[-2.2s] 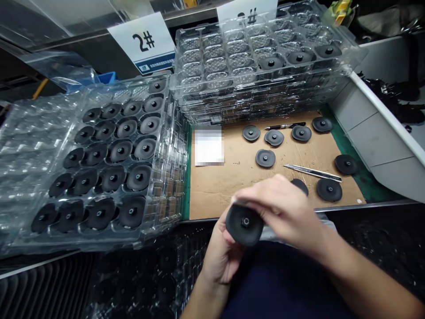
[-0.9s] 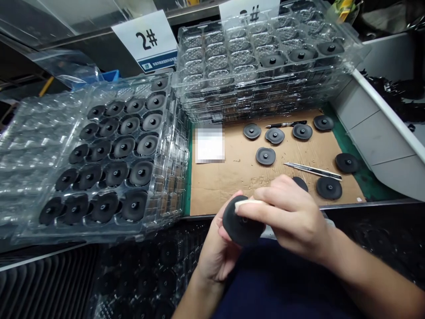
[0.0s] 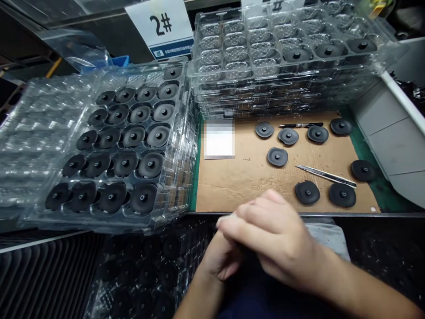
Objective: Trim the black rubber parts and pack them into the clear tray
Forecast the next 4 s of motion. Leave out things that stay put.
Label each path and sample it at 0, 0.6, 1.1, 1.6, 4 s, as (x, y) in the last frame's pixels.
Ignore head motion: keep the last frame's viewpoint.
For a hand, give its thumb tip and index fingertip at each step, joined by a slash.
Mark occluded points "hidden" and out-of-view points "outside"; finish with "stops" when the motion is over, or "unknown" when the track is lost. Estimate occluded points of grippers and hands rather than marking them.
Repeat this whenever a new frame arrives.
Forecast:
black rubber disc: (240, 220) (228, 217) (252, 223) (235, 257) hidden
left hand: (241, 221)/(252, 208) (206, 217)/(229, 198) (259, 241)/(228, 202) (217, 254)/(228, 264) unknown
right hand: (247, 223)/(229, 222) (249, 190)/(241, 180) (278, 228)/(268, 211) (262, 250)/(263, 256) (354, 143)/(331, 115)

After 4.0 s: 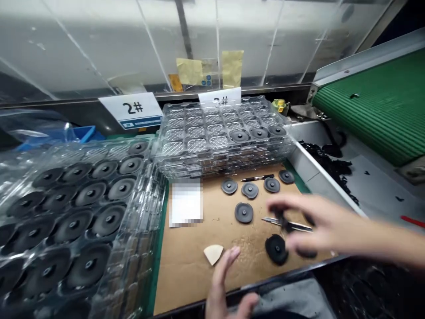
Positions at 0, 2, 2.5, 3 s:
cream wedge-shaped sponge: (213, 254) (194, 294) hidden hidden
black rubber disc: (283, 222) outside outside outside
right hand: (286, 223)/(270, 193) outside (227, 310)/(206, 310) (219, 295)/(199, 291)

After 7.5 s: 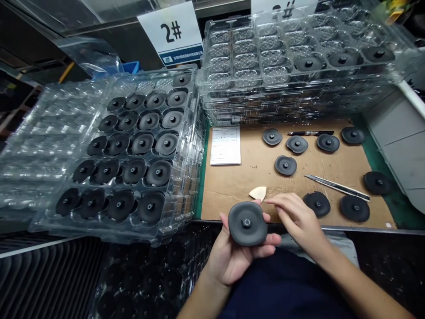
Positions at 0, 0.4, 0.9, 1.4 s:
black rubber disc: (247, 223) (272, 236) (285, 259) (294, 259)
left hand: (225, 213)/(256, 203) (279, 257)/(252, 211) (295, 279)/(260, 205) (317, 293)/(276, 200)
right hand: (279, 207)/(266, 201) (298, 228)/(290, 216) (311, 274)/(281, 229) (318, 273)/(322, 262)

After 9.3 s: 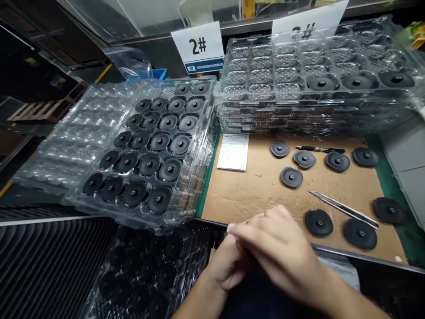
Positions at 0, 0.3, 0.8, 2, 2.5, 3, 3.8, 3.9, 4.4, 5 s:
cream wedge-shaped sponge: (231, 228) (231, 221) (231, 213) (272, 201) (248, 215) (215, 236) (232, 220) (235, 219) (248, 214) (258, 207)
black rubber disc: (251, 234) (240, 231) (238, 228) (255, 239) (248, 240) (243, 232) (235, 219) (234, 224) (248, 235) (246, 231)
left hand: (255, 238)/(266, 230) (221, 230)/(241, 209) (238, 232)/(241, 205) (247, 241)/(262, 217) (237, 237)/(252, 226) unknown
right hand: (257, 232)/(240, 223) (263, 214)/(258, 211) (241, 233)/(227, 224) (277, 208)/(264, 204) (255, 230)/(237, 225) (236, 234)/(221, 231) (237, 229)/(222, 220) (242, 229)/(227, 217) (254, 222)/(238, 224) (271, 209)/(262, 201)

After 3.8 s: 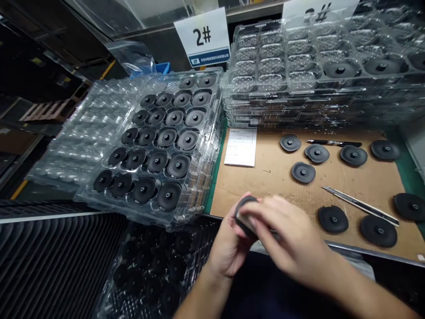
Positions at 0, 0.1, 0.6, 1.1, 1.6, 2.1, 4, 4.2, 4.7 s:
cream wedge-shaped sponge: (244, 218) (247, 217) (261, 212) (267, 204) stops
black rubber disc: (247, 217) (245, 222) (261, 234) (259, 229) (290, 242) (301, 255) (302, 71) stops
black rubber disc: hidden hidden hidden hidden hidden hidden outside outside (256, 254)
left hand: (250, 224)/(250, 199) (254, 222)/(254, 202) (251, 230)/(266, 219) (238, 217)/(271, 211) (300, 271)/(274, 216) (294, 261)/(291, 257) (324, 248)/(326, 244) (337, 250)/(360, 252) (240, 247)/(259, 230)
right hand: (252, 228)/(235, 219) (257, 228)/(241, 215) (269, 220)/(252, 222) (282, 206)/(272, 198) (322, 242)/(317, 229) (323, 247)/(312, 237) outside outside/(409, 251) (276, 211)/(269, 203)

